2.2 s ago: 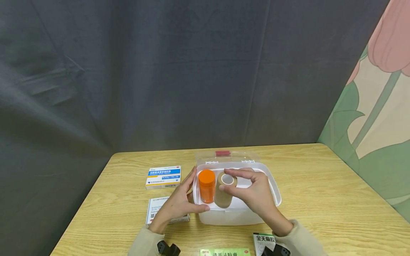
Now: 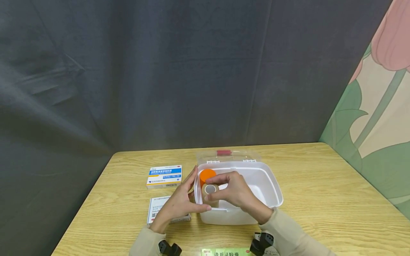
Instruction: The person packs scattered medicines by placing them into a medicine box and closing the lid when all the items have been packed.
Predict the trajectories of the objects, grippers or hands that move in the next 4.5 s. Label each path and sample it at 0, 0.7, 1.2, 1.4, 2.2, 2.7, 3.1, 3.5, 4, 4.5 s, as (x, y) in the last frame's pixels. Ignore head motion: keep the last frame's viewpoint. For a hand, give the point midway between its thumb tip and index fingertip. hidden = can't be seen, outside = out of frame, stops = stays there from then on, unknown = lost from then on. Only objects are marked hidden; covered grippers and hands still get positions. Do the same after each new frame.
right hand: (210, 191) (209, 197) (209, 198) (209, 197) (211, 198) (212, 197) (215, 193) (221, 189) (229, 186) (241, 182)

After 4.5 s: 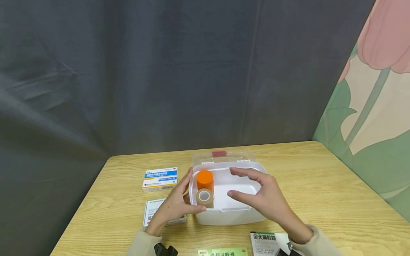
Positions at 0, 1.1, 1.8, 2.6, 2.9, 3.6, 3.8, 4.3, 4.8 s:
right hand: (234, 182) (253, 187) (264, 192) (275, 199) (279, 205) (285, 217) (287, 221) (289, 228) (291, 237)

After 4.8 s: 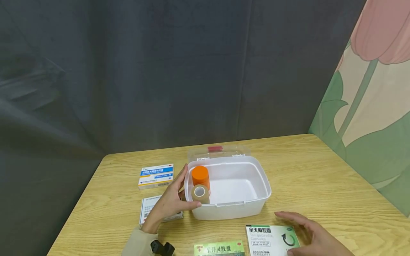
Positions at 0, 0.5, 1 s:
right hand: (286, 230) (287, 237) (288, 239)

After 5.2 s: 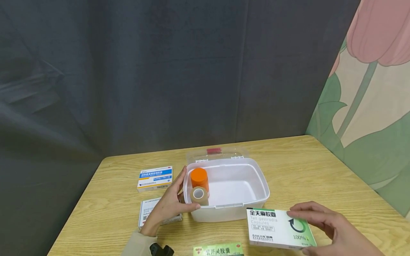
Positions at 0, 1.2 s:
white and green medicine carton with circular arrow: (280, 228) (262, 198)
right hand: (301, 228) (283, 201)

